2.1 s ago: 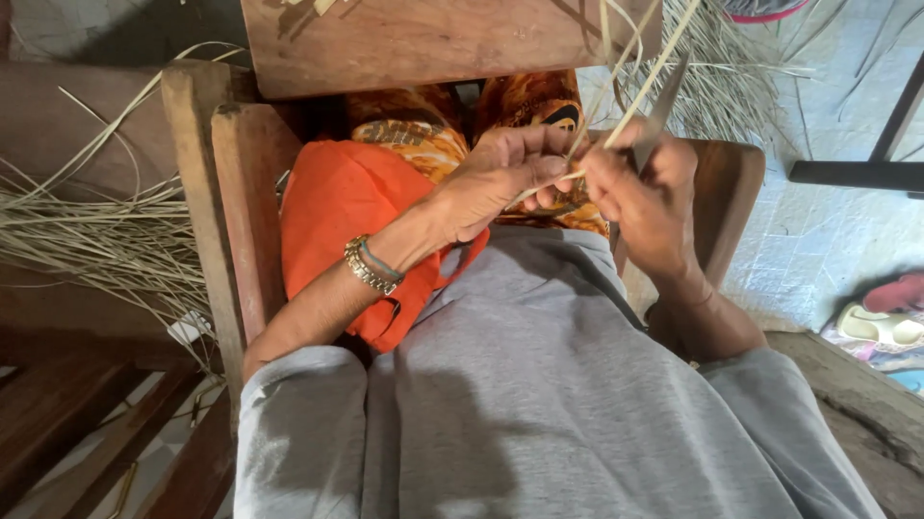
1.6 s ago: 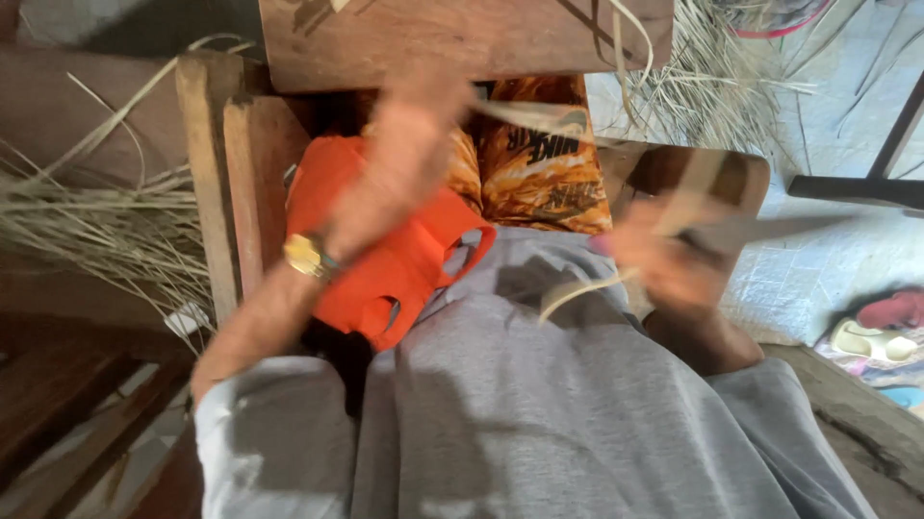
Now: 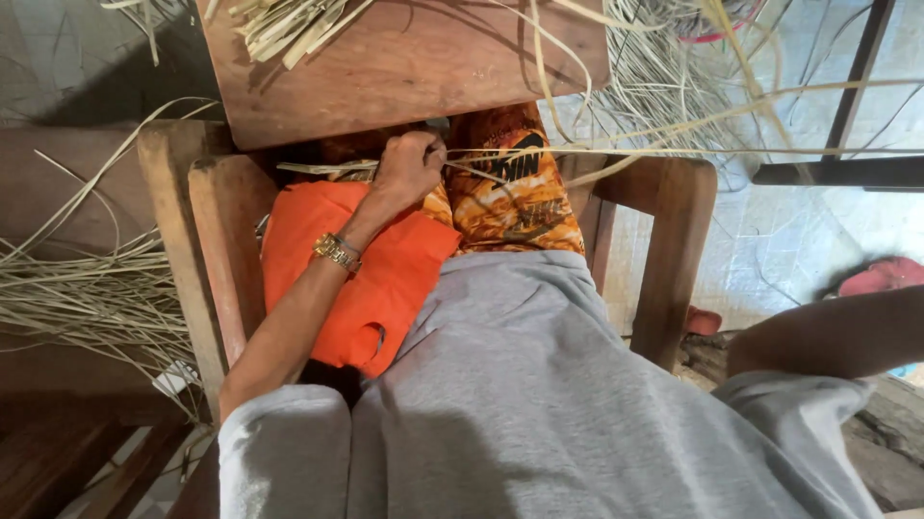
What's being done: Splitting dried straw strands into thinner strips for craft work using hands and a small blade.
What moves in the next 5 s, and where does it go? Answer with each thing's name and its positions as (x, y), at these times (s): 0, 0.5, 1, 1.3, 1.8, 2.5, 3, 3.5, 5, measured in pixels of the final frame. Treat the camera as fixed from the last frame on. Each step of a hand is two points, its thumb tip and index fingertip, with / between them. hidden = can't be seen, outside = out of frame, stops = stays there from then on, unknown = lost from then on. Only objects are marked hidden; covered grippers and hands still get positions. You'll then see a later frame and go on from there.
small knife with purple handle: hidden hidden hidden (589, 135) (519, 138) (593, 171) (577, 147) (700, 122) (676, 133)
long dried straw strand: (664, 133) (661, 142) (509, 136) (512, 120) (547, 142) (550, 158) (534, 188) (496, 156) (459, 155)
thin straw strip: (484, 151) (482, 166) (453, 142) stops
left hand: (442, 152)/(445, 152) (439, 153)/(441, 157) (472, 175)/(482, 178) (491, 155)/(498, 166) (515, 172)/(535, 176) (472, 193)/(471, 207) (485, 210)/(481, 234) (279, 191)/(285, 220) (200, 187)/(211, 217)

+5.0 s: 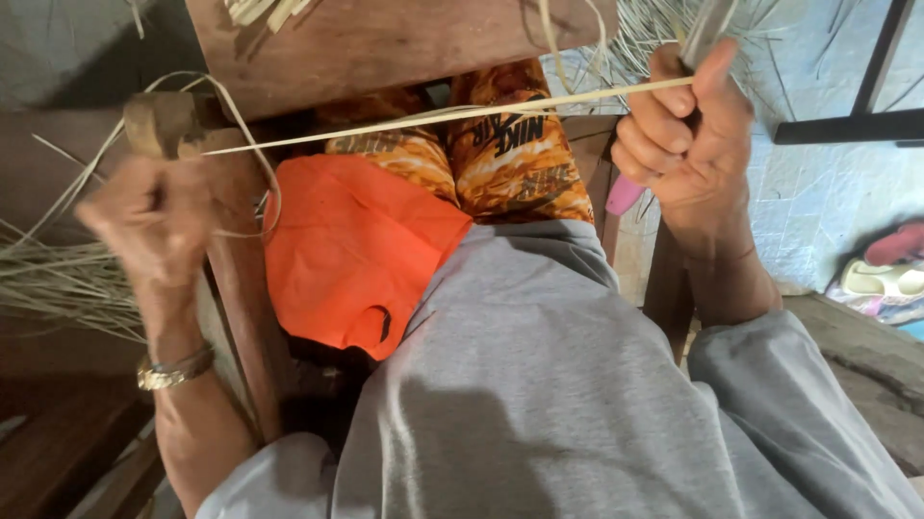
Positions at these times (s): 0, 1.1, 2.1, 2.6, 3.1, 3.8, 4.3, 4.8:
small knife with purple handle: (684, 79) (597, 105) (681, 97) (806, 171) (617, 68) (665, 109) hidden hidden
long dried straw strand: (448, 117) (490, 140) (426, 125) (431, 124) (285, 89) (338, 138) (593, 126) (537, 10)
left hand: (183, 164)/(199, 195) (391, 156)/(402, 178) (102, 159)/(111, 202) outside (26, 167)/(54, 159) (538, 167)/(539, 188) (455, 135)/(459, 146) (338, 95)/(342, 113)
right hand: (729, 50)/(682, 114) (607, 96)/(603, 146) (727, 67)/(682, 128) (818, 147)/(839, 145) (597, 103)/(623, 109) (586, 125)/(582, 144) unknown

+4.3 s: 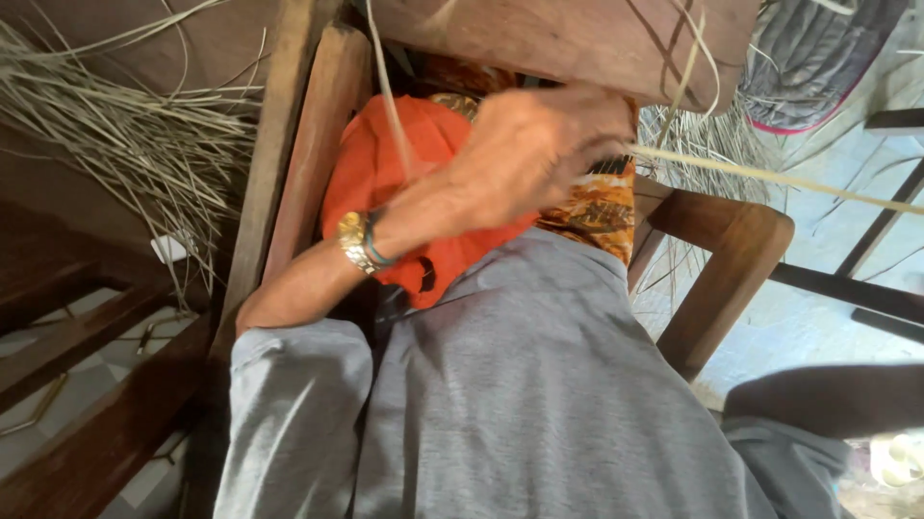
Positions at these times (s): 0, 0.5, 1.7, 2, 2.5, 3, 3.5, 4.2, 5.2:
small knife with purple handle: hidden hidden (644, 189) (667, 185) (656, 174) (662, 174) (669, 160) (699, 158) (732, 202)
orange fabric bag: (404, 173) (404, 173) (404, 173) (404, 173) (404, 173) (404, 173) (404, 173) (404, 173) (442, 188)
long dried straw strand: (751, 173) (714, 69) (572, 129) (582, 130) (576, 98) (537, 102) (544, 111) (680, 133) (671, 228)
left hand: (614, 136)/(616, 146) (503, 63)/(500, 79) (549, 121)/(526, 146) (534, 88)/(527, 116) (614, 137)/(584, 147) (603, 137)/(592, 158) (620, 161)/(613, 176) (627, 196)/(596, 216) (502, 247)/(491, 256)

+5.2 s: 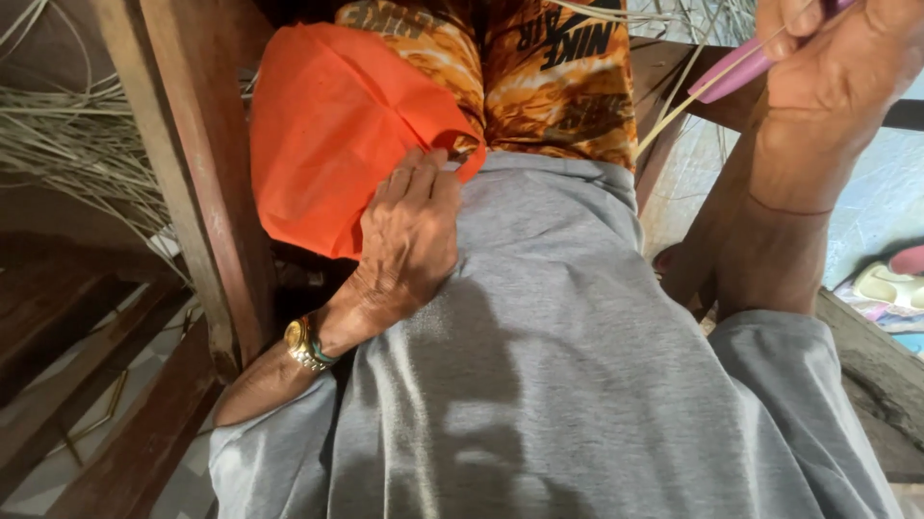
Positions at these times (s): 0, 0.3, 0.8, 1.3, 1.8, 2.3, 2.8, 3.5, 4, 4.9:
small knife with purple handle: (772, 46) (653, 78) (499, 102) (525, 103) (565, 30) (510, 207) (541, 15) (503, 55) outside (527, 277)
orange fabric bag: (354, 137) (353, 133) (349, 141) (352, 130) (348, 130) (314, 128) stops
long dried straw strand: (686, 104) (597, 147) (464, 42) (469, 55) outside (367, 9) outside outside (527, 39) (431, 70)
left hand: (454, 189)/(446, 200) (427, 184)/(439, 178) (476, 204)/(476, 211) (357, 163)/(363, 167) (373, 222)/(381, 201) (380, 27)/(414, 44) (467, 70)/(490, 82) (490, 80)/(493, 115) (469, 91)/(476, 107) (363, 167)/(392, 145)
right hand: outside (599, 59)/(595, 36) (486, 114)/(508, 124) (458, 116)/(498, 133) (509, 49)/(516, 74) (497, 200)/(496, 201) (544, 39)/(563, 98) (500, 61)/(532, 103) outside/(626, 54) (528, 292)/(554, 292)

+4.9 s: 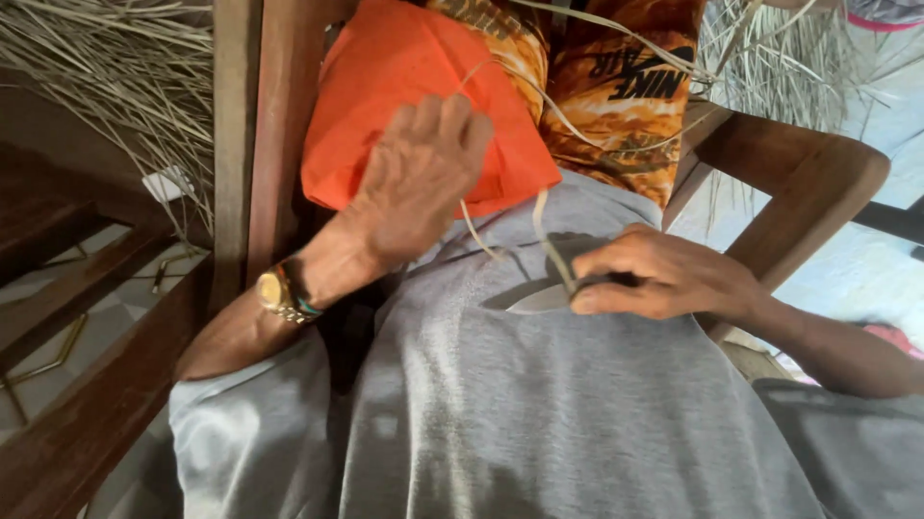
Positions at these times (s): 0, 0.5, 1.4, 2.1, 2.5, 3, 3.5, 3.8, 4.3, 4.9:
small knife with purple handle: (570, 293) (539, 284) (518, 273) (542, 229) (577, 97) (698, 53) outside outside outside (655, 7)
orange fabric bag: (411, 104) (411, 110) (412, 142) (429, 128) stops
long dried straw strand: (520, 79) (484, 56) (500, 64) (426, 34) (490, 6) outside outside outside outside outside
left hand: (426, 155)/(461, 141) (441, 150)/(463, 134) (417, 131)/(457, 102) (470, 65)/(497, 78) (554, 46)/(589, 38) outside outside outside outside outside/(321, 7)
right hand: (573, 307)/(590, 312) (539, 295)/(586, 289) (520, 285)/(574, 284) (527, 237)/(539, 257) (632, 24)/(562, 108) outside outside/(574, 22) outside outside/(584, 38) outside/(640, 35)

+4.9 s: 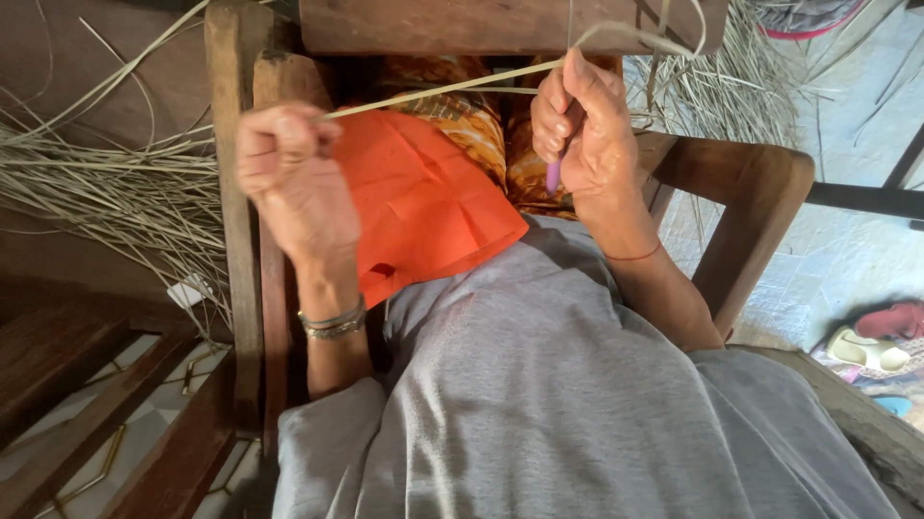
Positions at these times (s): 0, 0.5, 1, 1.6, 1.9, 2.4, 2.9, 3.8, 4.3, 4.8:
small knife with purple handle: (564, 87) (599, 83) (562, 97) (590, 93) (602, 86) (573, 93) (608, 83) (567, 87) (593, 76) (554, 72)
long dried straw strand: (462, 85) (356, 73) (397, 44) (503, 66) (461, 42) (412, 29) (509, 51) (405, 25) (514, 73) (527, 82)
left hand: (311, 129)/(300, 140) (18, 107)/(52, 125) (554, 73)/(549, 79) (408, 38)/(424, 57) (298, 3)/(292, 16) (570, 67)/(559, 86) (396, 22)/(409, 43) (554, 77)/(521, 94) (438, 57)/(431, 92) (495, 84)/(488, 102)
right hand: (571, 55)/(560, 108) (610, 43)/(591, 91) (560, 79)/(561, 135) (598, 59)/(580, 108) (621, 42)/(597, 96) (575, 89)/(567, 125) (621, 47)/(597, 100) (571, 84)/(568, 125) (599, 60)/(586, 110) (553, 83)/(557, 117)

